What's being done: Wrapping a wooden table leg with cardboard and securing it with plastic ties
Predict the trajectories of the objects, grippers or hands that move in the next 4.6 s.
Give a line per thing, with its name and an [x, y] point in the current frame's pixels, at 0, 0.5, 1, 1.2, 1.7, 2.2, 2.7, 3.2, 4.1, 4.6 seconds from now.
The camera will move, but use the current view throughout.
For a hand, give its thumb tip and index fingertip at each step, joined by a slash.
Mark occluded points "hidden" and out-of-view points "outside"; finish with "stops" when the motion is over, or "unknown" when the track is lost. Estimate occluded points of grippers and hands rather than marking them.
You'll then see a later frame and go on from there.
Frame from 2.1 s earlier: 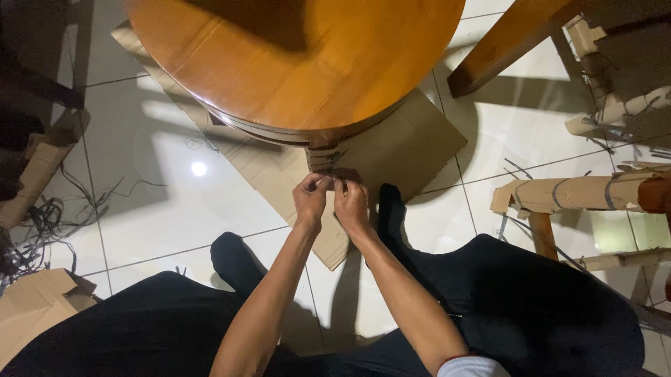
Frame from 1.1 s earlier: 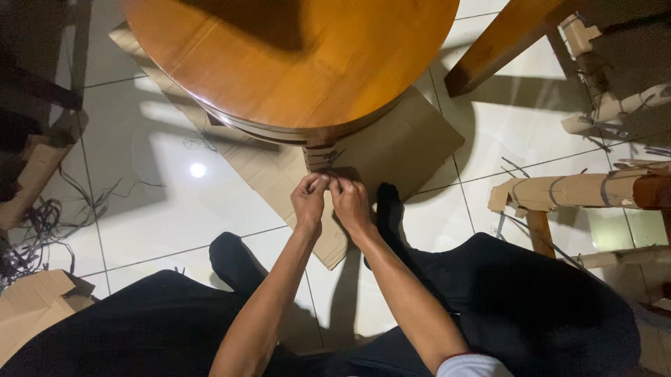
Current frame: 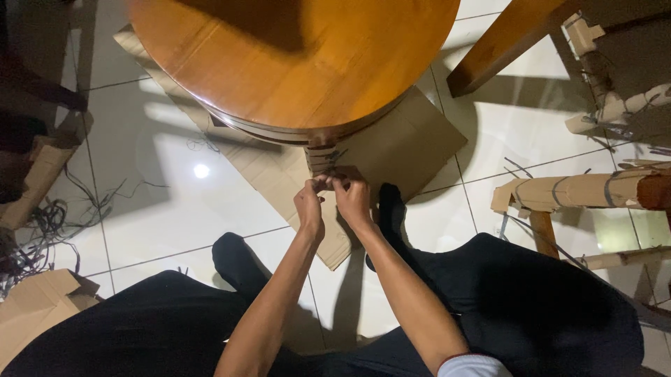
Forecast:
long black plastic strap: hidden hidden hidden hidden hidden hidden hidden hidden [120, 267] [177, 205]
left hand: [318, 178]/[328, 177] [324, 181]/[326, 177] [327, 182]/[328, 180] [324, 182]/[327, 179] [325, 181]/[326, 178] [334, 183]/[336, 181] [329, 181]/[331, 180] [185, 205]/[178, 195] [155, 257]/[154, 256] [171, 242]/[162, 236]
right hand: [333, 175]/[337, 189] [335, 177]/[334, 174] [339, 172]/[340, 188] [343, 168]/[336, 176] [346, 171]/[340, 177] [343, 179]/[343, 182] [348, 183]/[344, 190] [260, 218]/[263, 224] [229, 233]/[229, 237] [241, 223]/[240, 226]

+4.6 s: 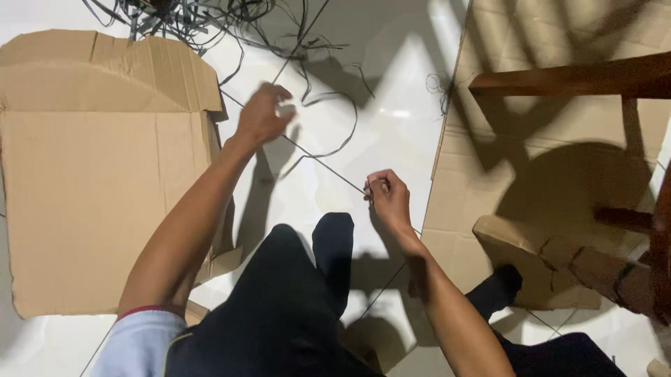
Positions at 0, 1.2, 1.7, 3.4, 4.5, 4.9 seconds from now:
short black plastic tie: hidden [450, 190] [431, 231] [444, 216] [446, 229] [461, 237]
left hand: [290, 118]/[286, 102] [427, 204]/[422, 182] [466, 229]/[483, 195] [449, 211]/[442, 211] [434, 238]/[429, 237] [464, 254]/[455, 250]
right hand: [373, 181]/[368, 182] [440, 194]/[431, 173] [446, 223]/[452, 230] [436, 232]/[430, 234] [448, 239]/[452, 232] [457, 246]/[460, 236]

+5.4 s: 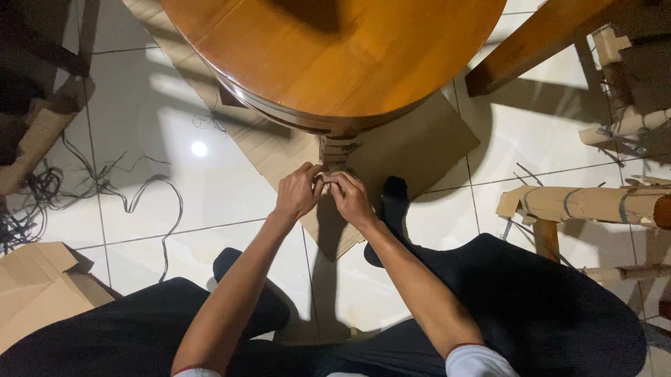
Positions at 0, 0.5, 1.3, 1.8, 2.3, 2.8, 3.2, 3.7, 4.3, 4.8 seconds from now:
short black plastic tie: [326, 176] [332, 175] [333, 181] [338, 180] stops
left hand: [320, 178]/[321, 176] [330, 176]/[330, 188] [313, 176]/[312, 181] [320, 175]/[321, 177] [330, 182]/[338, 181] [332, 175]/[335, 175] [332, 176]/[334, 175] stops
right hand: [332, 183]/[323, 180] [340, 183]/[336, 180] [357, 181]/[359, 175] [356, 153]/[357, 155] [364, 158]/[362, 157] [345, 176]/[342, 186] [339, 185]/[335, 186] [341, 182]/[344, 189] [343, 178]/[346, 189] [341, 173]/[341, 185]

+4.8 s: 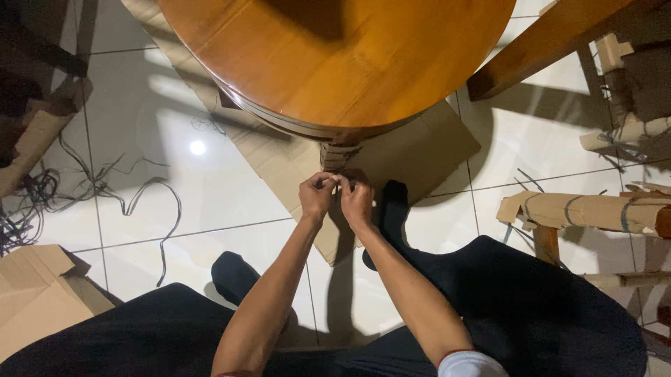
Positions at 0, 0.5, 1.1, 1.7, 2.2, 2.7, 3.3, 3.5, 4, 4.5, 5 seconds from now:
short black plastic tie: hidden hidden hidden hidden hidden hidden [63, 167] [63, 167] [89, 173] [197, 180] [357, 208]
left hand: [336, 181]/[335, 178] [334, 179]/[331, 176] [332, 179]/[330, 177] [330, 181]/[332, 176] [331, 177]/[330, 177] [326, 178]/[325, 177] [188, 214]/[174, 208] [164, 214]/[151, 209] [150, 168]/[127, 173] [244, 199]/[242, 181] [302, 198]/[302, 179]
right hand: [340, 176]/[341, 189] [338, 179]/[340, 182] [338, 181]/[340, 189] [343, 176]/[337, 183] [343, 179]/[340, 186] [351, 180]/[344, 181] [267, 217]/[265, 220] [251, 228]/[250, 233] [262, 225]/[260, 228] [254, 173]/[255, 167] [382, 194]/[376, 191]

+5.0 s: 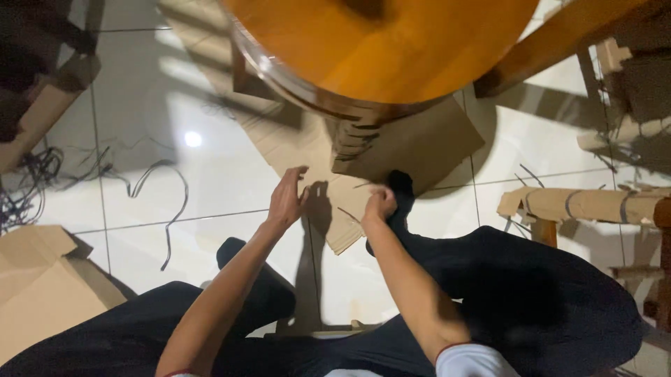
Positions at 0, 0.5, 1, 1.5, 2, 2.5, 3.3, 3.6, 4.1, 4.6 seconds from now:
short black plastic tie: [360, 201] [340, 178] [344, 166] [331, 170] [339, 180] [343, 189] [344, 186] [346, 182] [344, 183] [348, 178]
left hand: [306, 188]/[306, 170] [332, 177]/[328, 156] [332, 178]/[329, 162] [318, 184]/[321, 185] [320, 191]/[323, 187] [325, 206]/[328, 201] [330, 192]/[329, 188] [337, 183]/[331, 193] [325, 179]/[324, 180] [318, 186]/[321, 185]
right hand: [381, 190]/[376, 186] [332, 188]/[336, 190] [342, 173]/[338, 175] [360, 189]/[359, 193] [353, 192]/[345, 184] [349, 192]/[344, 187] [344, 194]/[336, 189] [347, 189]/[343, 186] [355, 181]/[352, 180] [361, 164]/[364, 164]

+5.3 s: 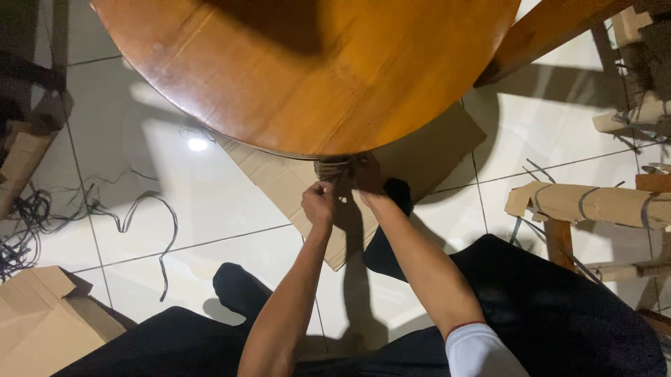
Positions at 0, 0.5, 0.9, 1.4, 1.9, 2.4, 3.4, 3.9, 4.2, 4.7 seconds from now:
short black plastic tie: [340, 179] [337, 178] [333, 178] [335, 179] [337, 181] [335, 183] [333, 182] [333, 179] [334, 176] [330, 168]
left hand: [328, 187]/[331, 186] [327, 183]/[331, 179] [329, 181]/[332, 178] [332, 179]/[332, 178] [336, 179]/[334, 178] [330, 179]/[324, 179] [332, 181]/[329, 183] [327, 181]/[324, 183] [324, 179]/[322, 180] [297, 197]/[295, 190]
right hand: [349, 158]/[350, 157] [344, 180]/[348, 187] [336, 180]/[334, 180] [339, 181]/[339, 180] [340, 179]/[338, 186] [336, 184]/[337, 180] [336, 183]/[335, 182] [343, 182]/[344, 182] [346, 160]/[352, 160] [347, 187]/[352, 182]

